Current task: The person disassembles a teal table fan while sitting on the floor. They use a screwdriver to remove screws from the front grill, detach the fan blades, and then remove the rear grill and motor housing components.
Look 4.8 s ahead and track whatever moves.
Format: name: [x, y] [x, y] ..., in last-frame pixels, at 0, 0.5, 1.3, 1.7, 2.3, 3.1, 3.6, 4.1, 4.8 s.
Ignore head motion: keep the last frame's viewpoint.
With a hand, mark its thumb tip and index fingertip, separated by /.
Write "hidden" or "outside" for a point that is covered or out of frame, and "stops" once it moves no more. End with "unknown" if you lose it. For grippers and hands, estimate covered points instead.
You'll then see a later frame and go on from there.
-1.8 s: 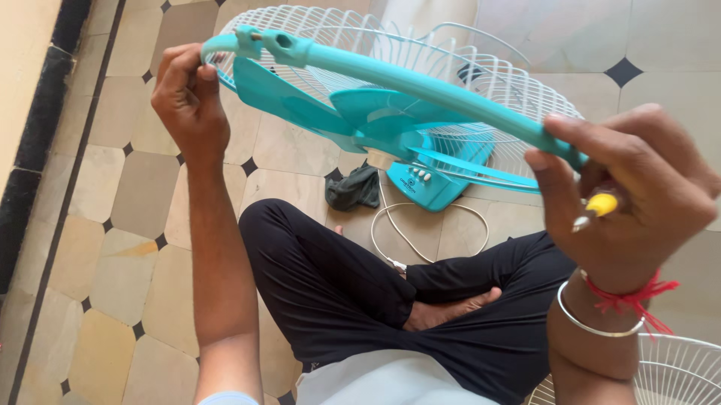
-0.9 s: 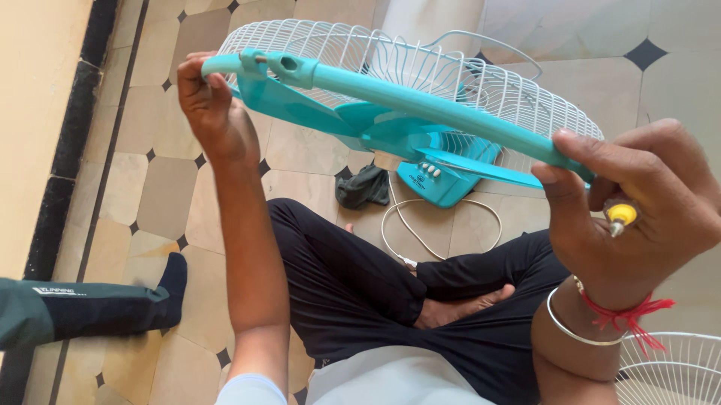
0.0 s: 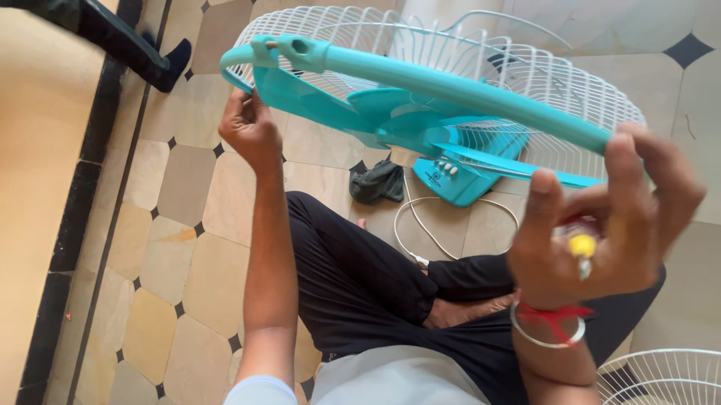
yellow-handled screwdriver: [581, 245] [284, 139] [258, 132] [374, 170] [353, 57] [345, 55] [420, 63] [454, 39] [477, 20]
teal table fan with rim ring: [426, 118] [439, 116] [422, 112] [352, 106] [321, 129] [359, 115] [375, 119] [400, 120] [402, 116]
left hand: [257, 90]/[255, 80] [287, 86]/[267, 73] [257, 78]/[234, 54] [245, 87]/[200, 18] [280, 79]/[264, 42] [263, 71]/[231, 45] [278, 85]/[230, 39] [247, 93]/[238, 87] [269, 110]/[261, 95]
right hand: [532, 173]/[583, 153] [273, 130]/[271, 87] [247, 138]/[249, 73] [367, 179]/[376, 137] [377, 49]/[335, 28] [397, 81]/[348, 15] [458, 82]/[446, 32] [489, 74]/[486, 32] [524, 85]/[523, 31]

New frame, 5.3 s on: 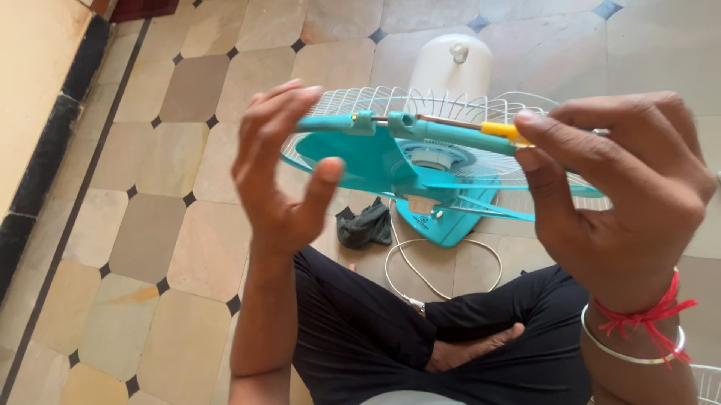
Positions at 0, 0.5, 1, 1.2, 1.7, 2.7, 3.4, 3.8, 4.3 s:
yellow-handled screwdriver: [498, 130] [490, 112] [470, 137] [465, 138] [464, 138] [465, 130] [448, 126] [442, 132] [436, 141]
teal table fan with rim ring: [428, 169] [436, 162] [442, 143] [438, 142] [435, 145] [425, 154] [399, 188] [395, 185] [398, 194]
left hand: [341, 160]/[312, 104] [406, 133]/[392, 104] [409, 140]/[393, 103] [407, 140]/[392, 106] [402, 138]/[392, 104] [397, 127]/[383, 92] [359, 147]/[326, 119] [353, 151]/[314, 126] [356, 155]/[318, 129]
right hand: [522, 142]/[524, 116] [552, 134]/[503, 103] [533, 167]/[495, 126] [522, 179]/[488, 134] [519, 163]/[474, 139] [507, 149]/[496, 114] [473, 121]/[464, 108] [462, 132]/[473, 131] [447, 145]/[449, 135]

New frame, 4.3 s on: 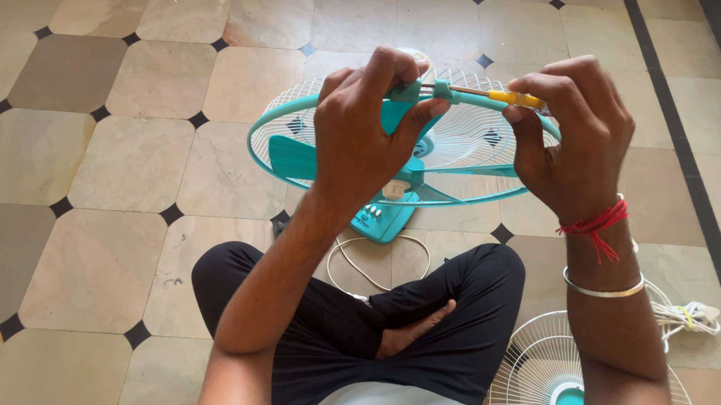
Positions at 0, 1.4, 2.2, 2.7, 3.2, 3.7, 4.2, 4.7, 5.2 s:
yellow-handled screwdriver: [505, 97] [519, 396] hidden hidden hidden [604, 297] [611, 282] [614, 296] [633, 269]
white wire front grill: [567, 388] [565, 403] [558, 400] [551, 397] [394, 282] [385, 243] [387, 242] [387, 245] [391, 228]
teal table fan with rim ring: [408, 163] [397, 143] stops
right hand: [515, 99]/[518, 91] [509, 391]/[527, 398] [566, 358]/[579, 352] [587, 289]/[605, 275] unknown

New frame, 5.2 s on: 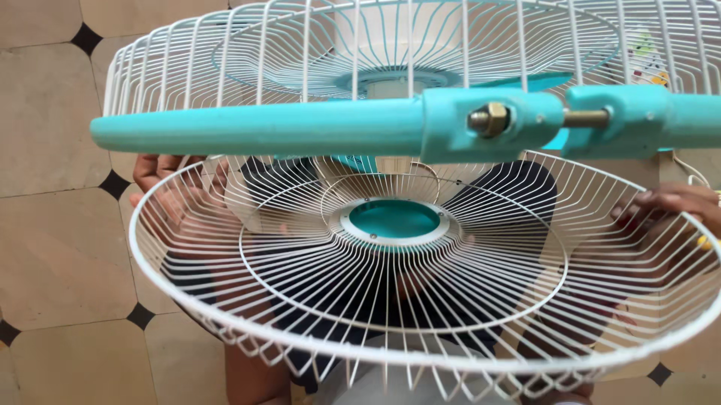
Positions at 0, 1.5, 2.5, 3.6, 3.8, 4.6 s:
yellow-handled screwdriver: [706, 242] [682, 211] [682, 168] [680, 157] [672, 155] [390, 196]
white wire front grill: [393, 220] [402, 227] [384, 223] [467, 258] [462, 254] [376, 190]
teal table fan with rim ring: [394, 101] [389, 142] [384, 115] [422, 121] [418, 124] [479, 144]
left hand: [149, 190]/[166, 153] [99, 217]/[129, 132] [86, 198]/[130, 123] [472, 229]/outside [469, 220]/[568, 61] [493, 202]/outside
right hand: [680, 212]/[678, 199] [674, 181]/[641, 189] [671, 140]/[655, 127] [695, 170]/[645, 131] [685, 164]/[636, 127] [424, 186]/[387, 173]

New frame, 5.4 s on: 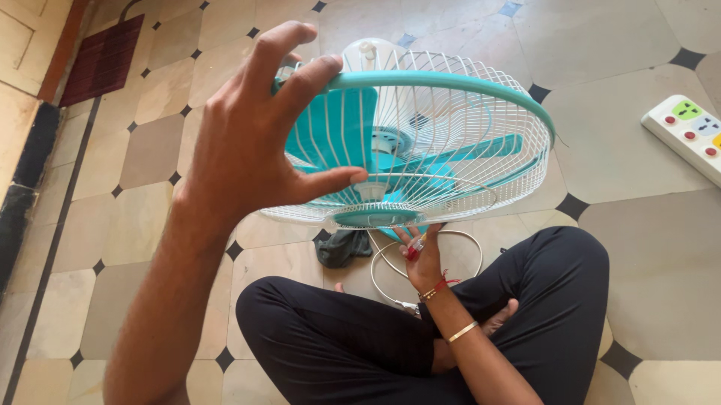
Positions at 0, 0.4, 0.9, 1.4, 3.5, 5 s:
white wire front grill: [375, 211] [375, 215] [376, 213] [383, 214] [391, 204] [409, 204]
teal table fan with rim ring: [377, 149] [373, 153] [363, 155] [367, 157] [389, 149] [408, 147]
left hand: [364, 176]/[335, 74] [370, 188]/[351, 71] [371, 180]/[369, 65] [369, 186]/[373, 76] unknown
right hand: [441, 223]/[420, 207] [436, 225]/[425, 208] [427, 223]/[416, 210] [431, 223]/[421, 208] [421, 220]/[416, 221] [429, 215]/[423, 217]

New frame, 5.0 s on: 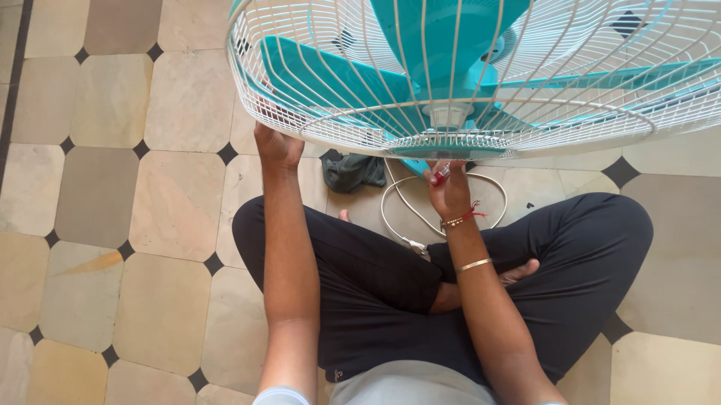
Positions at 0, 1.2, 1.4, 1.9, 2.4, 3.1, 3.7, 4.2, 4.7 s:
yellow-handled screwdriver: [439, 174] [443, 173] [444, 171] [446, 173] [449, 172] [454, 178] [458, 178] [458, 178] [462, 193]
white wire front grill: [446, 142] [448, 143] [447, 141] [453, 146] [455, 140] [454, 143] [455, 142] [474, 155] [414, 232]
teal table fan with rim ring: [456, 73] [452, 62] [451, 63] [450, 66] [454, 61] [450, 63] stops
left hand: [264, 106]/[274, 81] [207, 59]/[229, 17] [210, 46]/[223, 23] [232, 68]/[227, 44] [220, 66]/[219, 28] [229, 58]/[245, 17] [220, 50]/[228, 2] [248, 159]/[240, 80] [299, 318]/[267, 295]
right hand: [462, 158]/[452, 159] [467, 160]/[453, 161] [467, 155]/[449, 164] [469, 157]/[453, 141] [471, 153]/[452, 156] [474, 157]/[457, 170] [471, 157]/[455, 176] [466, 174]/[449, 144] [477, 215]/[461, 190]

